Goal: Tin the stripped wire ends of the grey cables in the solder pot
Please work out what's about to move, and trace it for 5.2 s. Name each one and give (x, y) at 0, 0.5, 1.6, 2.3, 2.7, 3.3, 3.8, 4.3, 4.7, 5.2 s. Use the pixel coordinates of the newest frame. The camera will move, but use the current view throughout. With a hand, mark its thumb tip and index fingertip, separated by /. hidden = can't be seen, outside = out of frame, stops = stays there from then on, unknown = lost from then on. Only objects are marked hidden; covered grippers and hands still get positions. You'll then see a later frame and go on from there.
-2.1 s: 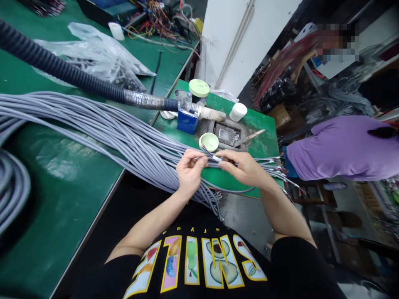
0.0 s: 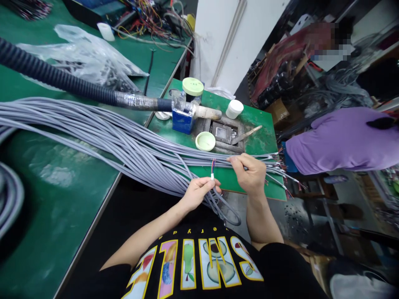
grey cable with stripped end: (227, 206) (236, 205) (222, 204) (223, 204) (237, 200) (230, 175) (228, 170) (227, 169) (228, 167) (229, 155)
left hand: (216, 180)/(220, 185) (223, 184)/(223, 192) (208, 178)/(214, 182) (205, 171)/(210, 177) (209, 172)/(217, 173) (201, 173)/(204, 170) (201, 174)/(204, 170) (200, 174)/(204, 170) (200, 174)/(204, 170) (198, 173)/(201, 168)
right hand: (229, 158)/(224, 166) (212, 162)/(216, 174) (221, 172)/(219, 178) (218, 187)/(207, 186) (218, 185)/(212, 178) (218, 129)/(215, 131) (210, 130)/(208, 133) (209, 129)/(208, 134) (209, 128)/(208, 133) (237, 114)/(235, 121)

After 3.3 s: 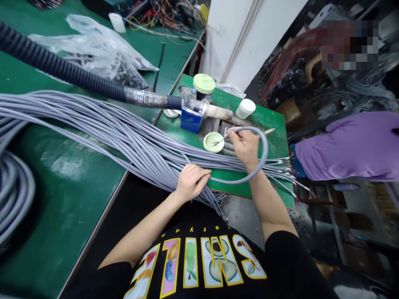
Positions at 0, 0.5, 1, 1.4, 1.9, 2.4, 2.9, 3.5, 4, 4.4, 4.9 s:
grey cable with stripped end: (240, 181) (237, 176) (237, 174) (238, 172) (240, 159) (236, 153) (249, 201) (229, 223) (228, 223) (229, 223) (233, 227)
left hand: (209, 177)/(212, 174) (209, 177)/(212, 173) (208, 177)/(212, 174) (208, 177)/(212, 173) (205, 176)/(210, 172) (206, 175)/(210, 172) (207, 178)/(211, 174) (222, 186)/(224, 193) (221, 188)/(221, 193) (221, 188)/(224, 188) (222, 190)/(227, 180)
right hand: (230, 131)/(226, 133) (221, 131)/(219, 134) (220, 130)/(218, 136) (220, 129)/(219, 134) (251, 116)/(248, 122) (245, 115)/(244, 123) (249, 143)/(244, 139) (227, 212)/(218, 212) (225, 211)/(216, 212) (226, 212)/(217, 212) (230, 214)/(222, 213)

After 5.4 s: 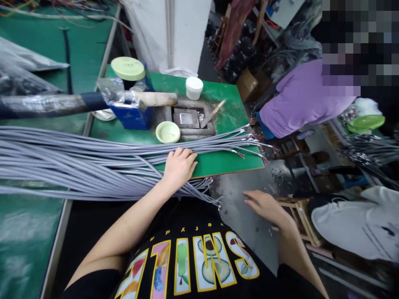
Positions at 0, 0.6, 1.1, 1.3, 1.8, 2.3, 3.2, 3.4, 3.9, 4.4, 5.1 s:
grey cable with stripped end: hidden hidden hidden hidden (189, 154) (199, 212) (204, 214) (199, 209) (196, 205) (193, 199) (201, 177)
left hand: (197, 162)/(198, 155) (198, 160)/(198, 154) (179, 165)/(180, 159) (176, 154)/(175, 148) (173, 163)/(175, 159) (195, 182)/(199, 174) (191, 168)/(188, 168) (191, 170)/(190, 169) (190, 171)/(190, 171) (180, 163)/(181, 165) (171, 167)/(171, 166)
right hand: (248, 201)/(242, 195) (237, 157)/(238, 150) (235, 150)/(236, 151) (236, 149)/(235, 149) (215, 145)/(211, 144) (214, 191)/(207, 195) (201, 185)/(199, 194) (202, 181)/(195, 174) (196, 173)/(189, 171) (182, 158)/(177, 160) (168, 133)/(173, 134)

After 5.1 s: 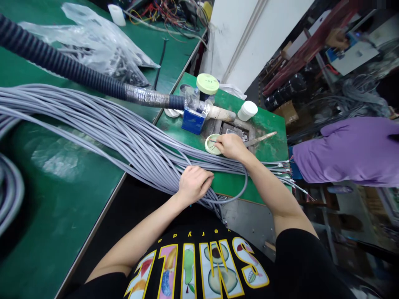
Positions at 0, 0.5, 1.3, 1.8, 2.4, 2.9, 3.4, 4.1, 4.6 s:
grey cable with stripped end: (234, 198) (239, 194) (236, 185) (237, 194) (240, 193) (237, 186) (241, 191) (232, 221) (226, 230)
left hand: (212, 177)/(212, 177) (210, 177)/(212, 176) (210, 177)/(212, 175) (210, 177)/(213, 175) (210, 177)/(213, 175) (210, 177)/(212, 176) (210, 177)/(213, 175) (212, 168)/(213, 165) (225, 177)/(228, 169)
right hand: (216, 144)/(218, 145) (233, 135)/(234, 139) (239, 134)/(239, 136) (218, 141)/(221, 147) (232, 135)/(233, 140) (240, 135)/(241, 138) (240, 137)/(243, 145) (221, 175)/(214, 173) (228, 180)/(226, 160)

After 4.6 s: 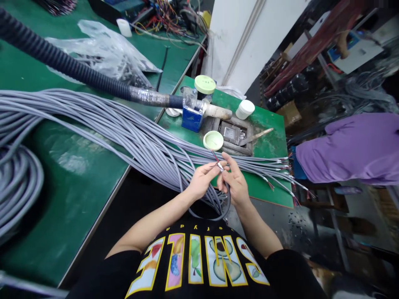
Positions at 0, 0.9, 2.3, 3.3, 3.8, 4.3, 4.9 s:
left hand: (220, 168)/(224, 162) (232, 185)/(232, 189) (227, 190)/(227, 193) (228, 192)/(226, 193) (219, 183)/(221, 184) (215, 185)/(220, 191) (220, 188)/(221, 195)
right hand: (222, 171)/(222, 154) (223, 164)/(225, 170) (219, 168)/(220, 176) (230, 169)/(229, 175) (226, 176)/(225, 181) (224, 179)/(222, 181) (222, 178)/(222, 178)

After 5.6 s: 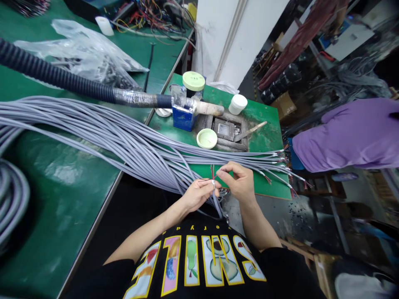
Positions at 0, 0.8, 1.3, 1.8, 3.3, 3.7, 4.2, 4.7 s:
grey cable with stripped end: (218, 210) (225, 189) (219, 182) (218, 182) (228, 203) (219, 212) stops
left hand: (215, 184)/(219, 187) (181, 161)/(183, 155) (182, 162)/(184, 158) (182, 163)/(184, 159) (194, 172)/(201, 166) (217, 165)/(224, 173) (220, 175)/(231, 177) (218, 176)/(230, 178)
right hand: (219, 171)/(219, 175) (225, 132)/(220, 131) (211, 128)/(208, 129) (209, 127)/(207, 129) unknown

